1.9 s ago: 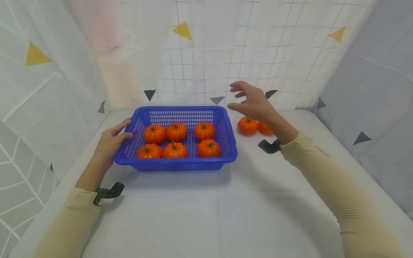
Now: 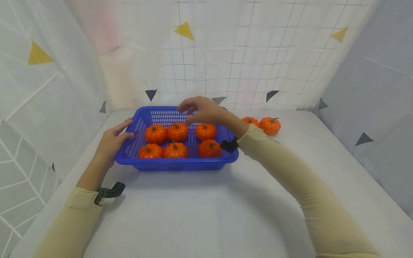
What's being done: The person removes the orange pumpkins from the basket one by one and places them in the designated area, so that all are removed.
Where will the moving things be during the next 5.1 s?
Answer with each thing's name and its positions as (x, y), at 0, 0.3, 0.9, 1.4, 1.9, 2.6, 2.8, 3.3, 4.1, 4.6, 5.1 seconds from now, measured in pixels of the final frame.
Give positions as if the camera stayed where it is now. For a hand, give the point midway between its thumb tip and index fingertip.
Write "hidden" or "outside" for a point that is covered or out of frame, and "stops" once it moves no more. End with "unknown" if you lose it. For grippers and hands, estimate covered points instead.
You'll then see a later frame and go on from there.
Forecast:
small orange pumpkin: (176, 151) (176, 151) (176, 151) (176, 151) (176, 151) (176, 151) (176, 151) (176, 151) (175, 148) (174, 144) (174, 140)
right hand: (184, 118) (181, 122) (178, 135) (178, 142) (179, 146) (178, 151) (178, 152) (179, 152) (178, 146) (175, 141) (175, 137)

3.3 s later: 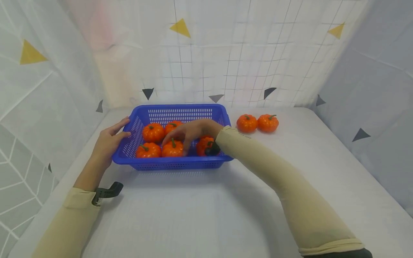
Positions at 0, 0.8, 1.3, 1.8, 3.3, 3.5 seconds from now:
small orange pumpkin: (174, 150) (173, 146) (171, 143) (171, 139) (183, 117) hidden
right hand: (176, 151) (175, 145) (173, 140) (173, 136) (185, 116) unknown

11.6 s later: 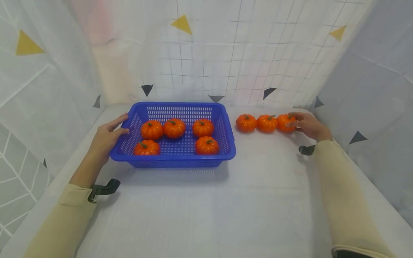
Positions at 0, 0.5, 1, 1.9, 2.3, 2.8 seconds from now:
right hand: (291, 120) (292, 120) (296, 112) (286, 97) (278, 92) unknown

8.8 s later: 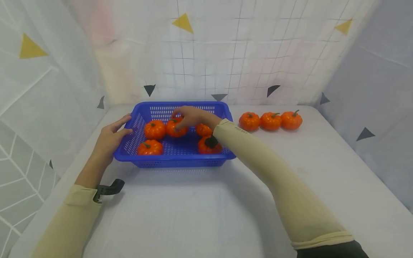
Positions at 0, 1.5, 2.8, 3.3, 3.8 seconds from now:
small orange pumpkin: (177, 128) (177, 117) (189, 108) (196, 107) hidden
right hand: (177, 125) (176, 113) (188, 104) (197, 102) unknown

